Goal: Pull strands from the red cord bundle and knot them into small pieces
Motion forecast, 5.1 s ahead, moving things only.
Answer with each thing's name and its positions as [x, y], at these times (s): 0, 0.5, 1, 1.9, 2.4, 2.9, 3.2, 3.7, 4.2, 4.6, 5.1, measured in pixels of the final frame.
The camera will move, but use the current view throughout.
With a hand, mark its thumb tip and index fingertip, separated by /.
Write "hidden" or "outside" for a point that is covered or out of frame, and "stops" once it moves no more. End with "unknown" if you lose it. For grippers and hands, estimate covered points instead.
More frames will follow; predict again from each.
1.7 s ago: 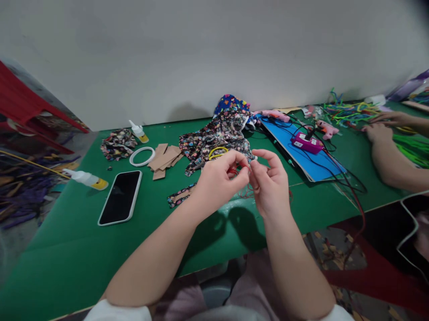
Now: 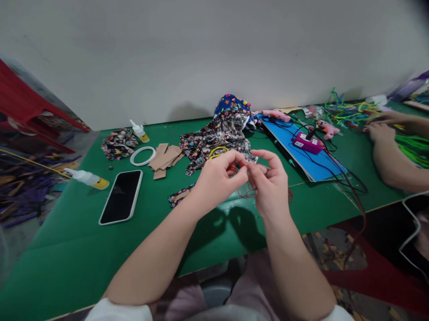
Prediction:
red knotted cord piece: [235, 168] [236, 168] [237, 168] [234, 169] [234, 170] [235, 170] [234, 173] [234, 176] [235, 178] stops
left hand: [246, 168]/[246, 170] [247, 169]/[246, 171] [248, 168]/[247, 169] [245, 171]/[244, 171] [247, 171]/[245, 172] [256, 173]/[261, 167] [257, 176]/[260, 172] [257, 182]/[254, 181] [258, 187]/[256, 179] stops
right hand: [249, 162]/[253, 154] [251, 161]/[255, 153] [251, 160]/[255, 153] [248, 162]/[249, 157] [251, 162]/[252, 156] [255, 168]/[245, 161] [256, 172]/[248, 159] [254, 179]/[250, 163] [253, 179]/[252, 165] [253, 180]/[253, 166] [253, 183]/[256, 167]

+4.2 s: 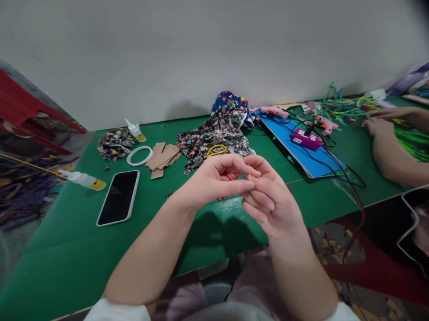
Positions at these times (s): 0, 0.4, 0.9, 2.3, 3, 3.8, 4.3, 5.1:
left hand: [254, 184]/[252, 177] [252, 187]/[252, 179] [254, 187]/[254, 179] [253, 193]/[251, 185] [260, 176]/[254, 175] [249, 177]/[246, 180] [248, 179]/[244, 181] [251, 176]/[249, 178]
right hand: [249, 177]/[248, 162] [249, 178]/[249, 164] [249, 181]/[251, 165] [250, 185]/[247, 168] [263, 167]/[268, 155] [253, 170]/[254, 161] [254, 170]/[258, 159] [256, 169]/[259, 157]

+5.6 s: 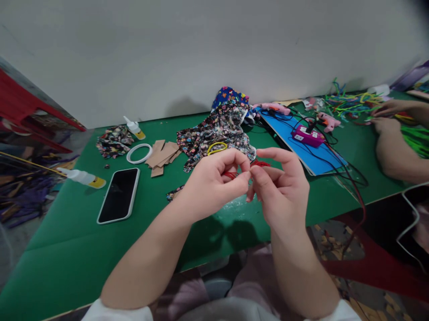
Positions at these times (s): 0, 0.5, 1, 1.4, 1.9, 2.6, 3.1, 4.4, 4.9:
red knotted cord piece: [232, 176] [232, 176] [232, 175] [231, 175] [228, 169] [244, 165] [247, 158] [251, 158] [253, 160]
left hand: [249, 175]/[248, 177] [251, 178]/[246, 180] [251, 172]/[250, 176] [250, 171]/[248, 175] [229, 151]/[244, 144] [244, 167]/[250, 165] [243, 157]/[244, 162] [250, 157]/[247, 163] [250, 159]/[247, 163]
right hand: [255, 168]/[258, 155] [255, 166]/[259, 154] [257, 164]/[260, 152] [255, 165]/[259, 154] [227, 181]/[233, 155] [248, 167]/[246, 168] [273, 156]/[267, 158] [251, 165]/[252, 158] [265, 160]/[260, 160]

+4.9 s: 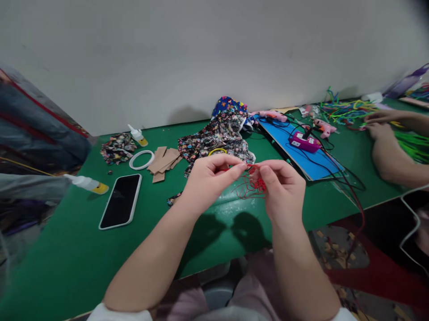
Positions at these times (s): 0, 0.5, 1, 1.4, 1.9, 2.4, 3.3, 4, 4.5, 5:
left hand: [247, 166]/[245, 169] [246, 168]/[249, 166] [251, 173]/[253, 168] [249, 170]/[250, 168] [247, 169]/[250, 168] [245, 166]/[244, 169] [247, 170]/[248, 172] [245, 167]/[244, 171] [247, 168]/[246, 171] [245, 165]/[244, 168]
right hand: [261, 167]/[257, 166] [255, 169]/[255, 168] [255, 169]/[256, 167] [255, 169]/[255, 166] [251, 172]/[253, 170] [253, 170]/[254, 169] [260, 167]/[257, 167] [246, 178]/[253, 160] [257, 168]/[255, 168] [258, 175]/[257, 161]

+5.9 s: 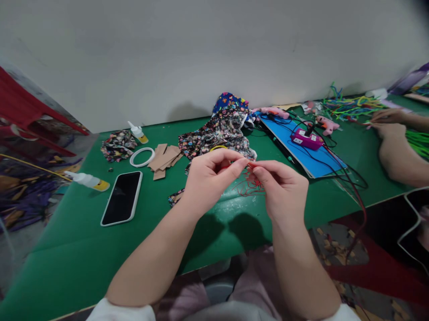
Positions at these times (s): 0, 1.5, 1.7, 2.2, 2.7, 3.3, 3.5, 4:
red knotted cord piece: [250, 164] [251, 164] [254, 167] [244, 160] [242, 157] [262, 166] stops
left hand: [247, 161]/[246, 165] [250, 156]/[244, 168] [253, 160]/[248, 170] [244, 152]/[237, 165] [240, 150]/[234, 164] [260, 166]/[256, 173] stops
right hand: [254, 168]/[252, 164] [247, 174]/[250, 163] [247, 171]/[250, 168] [240, 174]/[244, 174] [246, 172]/[246, 157] [261, 168]/[263, 166] [261, 169]/[265, 165] [264, 168]/[268, 165]

